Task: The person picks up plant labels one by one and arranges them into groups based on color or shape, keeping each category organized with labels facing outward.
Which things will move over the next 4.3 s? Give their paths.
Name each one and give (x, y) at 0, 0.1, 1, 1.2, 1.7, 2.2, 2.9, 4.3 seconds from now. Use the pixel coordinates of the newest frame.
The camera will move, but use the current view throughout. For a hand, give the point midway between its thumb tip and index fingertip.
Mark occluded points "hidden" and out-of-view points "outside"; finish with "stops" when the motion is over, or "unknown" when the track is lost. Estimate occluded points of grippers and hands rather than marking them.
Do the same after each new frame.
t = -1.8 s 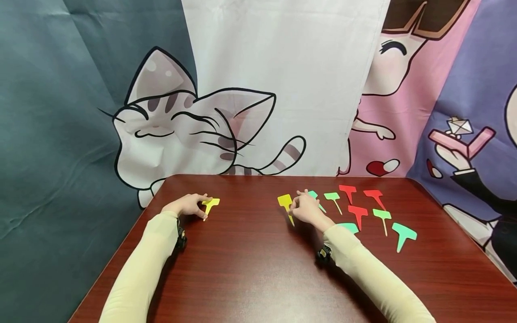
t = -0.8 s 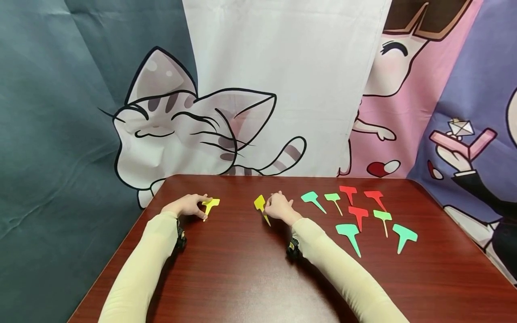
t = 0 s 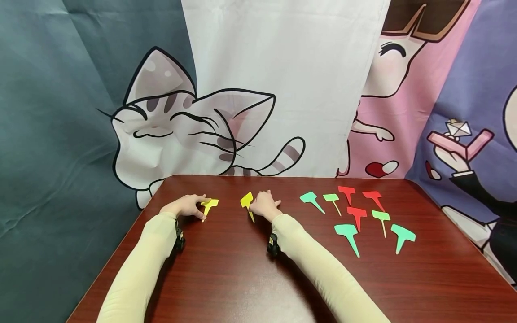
yellow T-shaped plant label: (247, 202) (245, 202) (237, 203) (236, 203) (233, 205) stops
right hand: (251, 211) (250, 210) (241, 210) (239, 210) (235, 212) (232, 211) (232, 212) (253, 200)

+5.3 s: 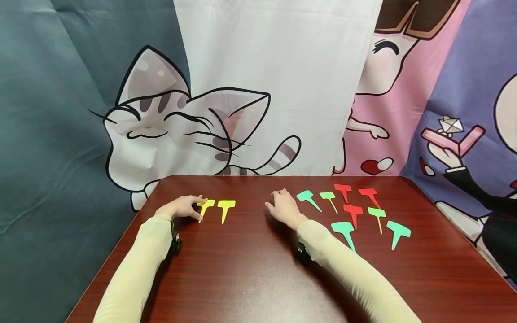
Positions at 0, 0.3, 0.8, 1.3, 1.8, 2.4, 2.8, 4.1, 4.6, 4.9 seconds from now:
right hand: (269, 200) (274, 200) (288, 198) (304, 198) (311, 203) (313, 203) (313, 203) (311, 204) (307, 204) (305, 205)

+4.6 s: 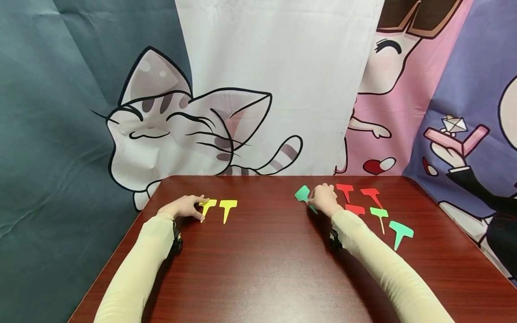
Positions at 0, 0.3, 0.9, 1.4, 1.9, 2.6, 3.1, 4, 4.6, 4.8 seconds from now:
teal T-shaped plant label: (304, 196) (301, 196) (293, 197) (284, 198) (274, 200) (265, 201) (261, 202) (256, 203) (252, 205) (251, 205)
right hand: (309, 204) (307, 205) (297, 205) (287, 207) (276, 209) (266, 211) (262, 211) (259, 212) (254, 211) (253, 211)

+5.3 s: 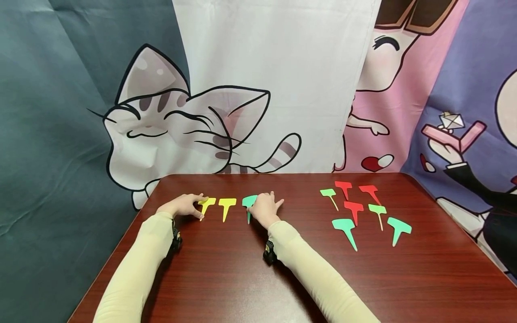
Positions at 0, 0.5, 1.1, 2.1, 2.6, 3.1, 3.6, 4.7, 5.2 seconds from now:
right hand: (250, 209) (250, 209) (250, 210) (265, 202) (277, 207) (290, 213) (310, 214) (343, 226) (349, 236)

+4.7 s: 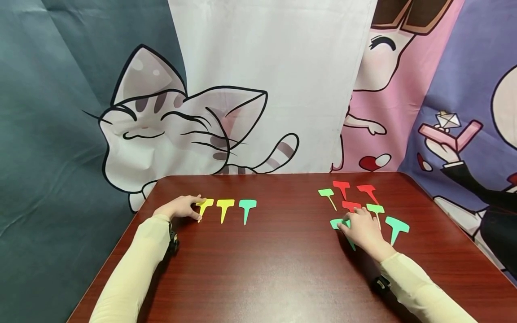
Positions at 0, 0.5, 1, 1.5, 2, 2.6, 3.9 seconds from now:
right hand: (342, 226) (348, 236) (348, 238) (351, 238) stops

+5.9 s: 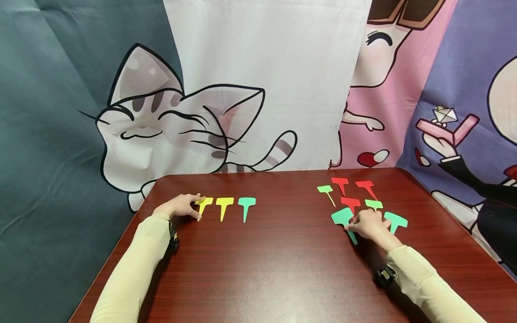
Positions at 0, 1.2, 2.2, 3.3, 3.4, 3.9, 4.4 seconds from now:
teal T-shaped plant label: hidden (336, 217) (312, 208) (287, 201) (285, 200) (279, 199) (276, 198)

